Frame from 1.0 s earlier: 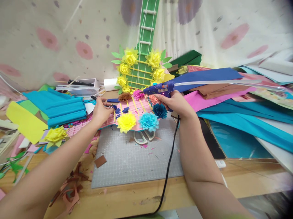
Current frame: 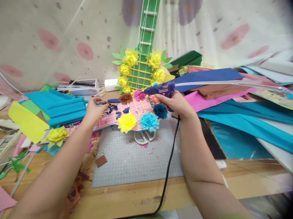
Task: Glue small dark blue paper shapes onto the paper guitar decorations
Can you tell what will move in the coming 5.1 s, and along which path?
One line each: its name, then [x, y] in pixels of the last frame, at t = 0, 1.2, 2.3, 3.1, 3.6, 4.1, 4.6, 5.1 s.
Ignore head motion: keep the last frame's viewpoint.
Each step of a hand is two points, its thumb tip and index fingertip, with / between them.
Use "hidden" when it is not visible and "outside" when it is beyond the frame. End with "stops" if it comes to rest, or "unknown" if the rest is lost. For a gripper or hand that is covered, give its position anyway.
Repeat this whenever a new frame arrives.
dark blue hot glue gun: [162, 89] [157, 93] [158, 91] [148, 96] [143, 100] [143, 99] [142, 99] [142, 101]
pink paper guitar with flowers: [131, 112] [131, 113] [131, 113] [125, 120] stops
left hand: [110, 106]/[101, 99] [109, 101]/[109, 105] [113, 126]/[112, 112] [98, 115]/[94, 108] [116, 120]/[118, 115] [114, 118]/[118, 114] [118, 116]/[119, 111] [119, 115]/[115, 105]
right hand: [153, 95]/[163, 101] [149, 98]/[157, 104] [150, 97]/[160, 104] [140, 103]/[147, 106] [135, 107]/[143, 109] [136, 106]/[143, 108] [134, 106]/[141, 108] [135, 110]/[143, 111]

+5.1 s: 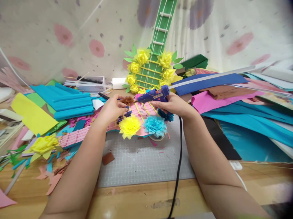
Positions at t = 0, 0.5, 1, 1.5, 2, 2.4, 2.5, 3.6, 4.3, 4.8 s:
dark blue hot glue gun: [156, 96] [150, 100] [149, 101] [149, 101] [155, 95] [213, 85] [201, 102] hidden [178, 110] [178, 110]
small dark blue paper shape: [128, 108] [130, 110] [130, 111] [130, 110] [130, 111] [122, 100] [119, 96] [125, 97] [118, 89] [116, 106]
left hand: [129, 111]/[125, 101] [131, 113]/[124, 100] [131, 113]/[124, 99] [132, 114]/[125, 101] [131, 114]/[125, 100] [123, 102]/[113, 92] [121, 99]/[109, 90] [126, 99]/[119, 90] [120, 89]/[112, 85] [116, 111]/[115, 102]
right hand: [149, 104]/[155, 106] [146, 107]/[150, 109] [145, 107]/[146, 106] [145, 107]/[145, 105] [149, 102]/[154, 105] [195, 89]/[195, 96] [190, 104]/[191, 109] [146, 109]/[150, 107] [119, 93]/[122, 90] [128, 110]/[125, 110]

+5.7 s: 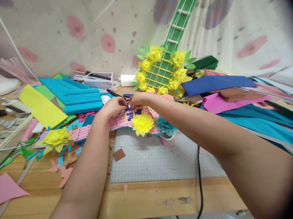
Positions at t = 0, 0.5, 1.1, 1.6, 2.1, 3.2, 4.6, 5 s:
small dark blue paper shape: [129, 107] [128, 107] [128, 108] [127, 107] [127, 106] [129, 114] stops
left hand: [127, 109]/[127, 108] [127, 109]/[126, 108] [126, 109]/[125, 108] [126, 109]/[125, 108] [125, 109]/[125, 108] [101, 77]/[99, 74] [136, 110]/[139, 104] [134, 106]/[134, 100]
right hand: [134, 110]/[131, 110] [132, 110]/[131, 108] [133, 110]/[130, 106] [130, 110]/[127, 104] [128, 110]/[127, 101] [150, 104]/[151, 107] [142, 110]/[139, 102] [157, 100]/[159, 96]

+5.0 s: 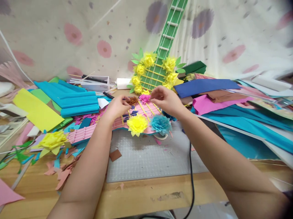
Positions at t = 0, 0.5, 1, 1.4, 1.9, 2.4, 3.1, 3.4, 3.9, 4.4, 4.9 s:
dark blue hot glue gun: [182, 111] [182, 111] [192, 105] [169, 95] [157, 99] [156, 99] [158, 95] [164, 93] [154, 99] stops
small dark blue paper shape: [132, 107] [132, 100] [135, 104] [136, 106] [135, 106] [134, 107] [133, 107] [120, 98] [114, 95] stops
left hand: [130, 108]/[130, 102] [132, 104]/[130, 97] [134, 106]/[129, 99] [135, 108]/[129, 100] [134, 108]/[128, 100] [133, 108]/[127, 100] [132, 108]/[126, 100] [119, 99]/[112, 93] [112, 96]/[104, 90] [112, 96]/[104, 90] [113, 98]/[106, 91]
right hand: [151, 102]/[152, 98] [184, 125]/[188, 125] [184, 109]/[185, 111] [161, 103]/[166, 107] [151, 105]/[160, 110] [150, 105]/[159, 110] [152, 98]/[161, 106] [156, 99]/[156, 99] [149, 105]/[152, 104] [148, 104]/[152, 106] [150, 106]/[152, 107]

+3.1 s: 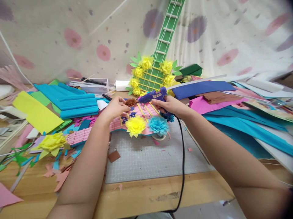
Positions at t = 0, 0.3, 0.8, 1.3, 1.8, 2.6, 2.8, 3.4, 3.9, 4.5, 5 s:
dark blue hot glue gun: [155, 97] [161, 95] [151, 101] [150, 101] [151, 102] [153, 99] stops
small dark blue paper shape: [132, 109] [119, 100] [113, 98] [113, 98] [113, 99] [121, 107] [118, 100] [119, 101] [120, 106] [121, 105] [123, 108]
left hand: [131, 109]/[125, 102] [118, 101]/[111, 95] [111, 98]/[104, 92] [111, 98]/[103, 92] [112, 100]/[105, 94] [118, 107]/[118, 99] [117, 107]/[119, 98] [118, 109]/[119, 99] [117, 107]/[115, 99] [119, 107]/[117, 94] [122, 111]/[122, 110]
right hand: [149, 100]/[159, 107] [154, 101]/[154, 101] [148, 107]/[150, 106] [146, 106]/[150, 108] [148, 108]/[151, 108] [131, 105]/[131, 97] [123, 108]/[118, 96] [122, 109]/[117, 98] [121, 106]/[122, 96] [125, 107]/[122, 98] [127, 106]/[128, 100]

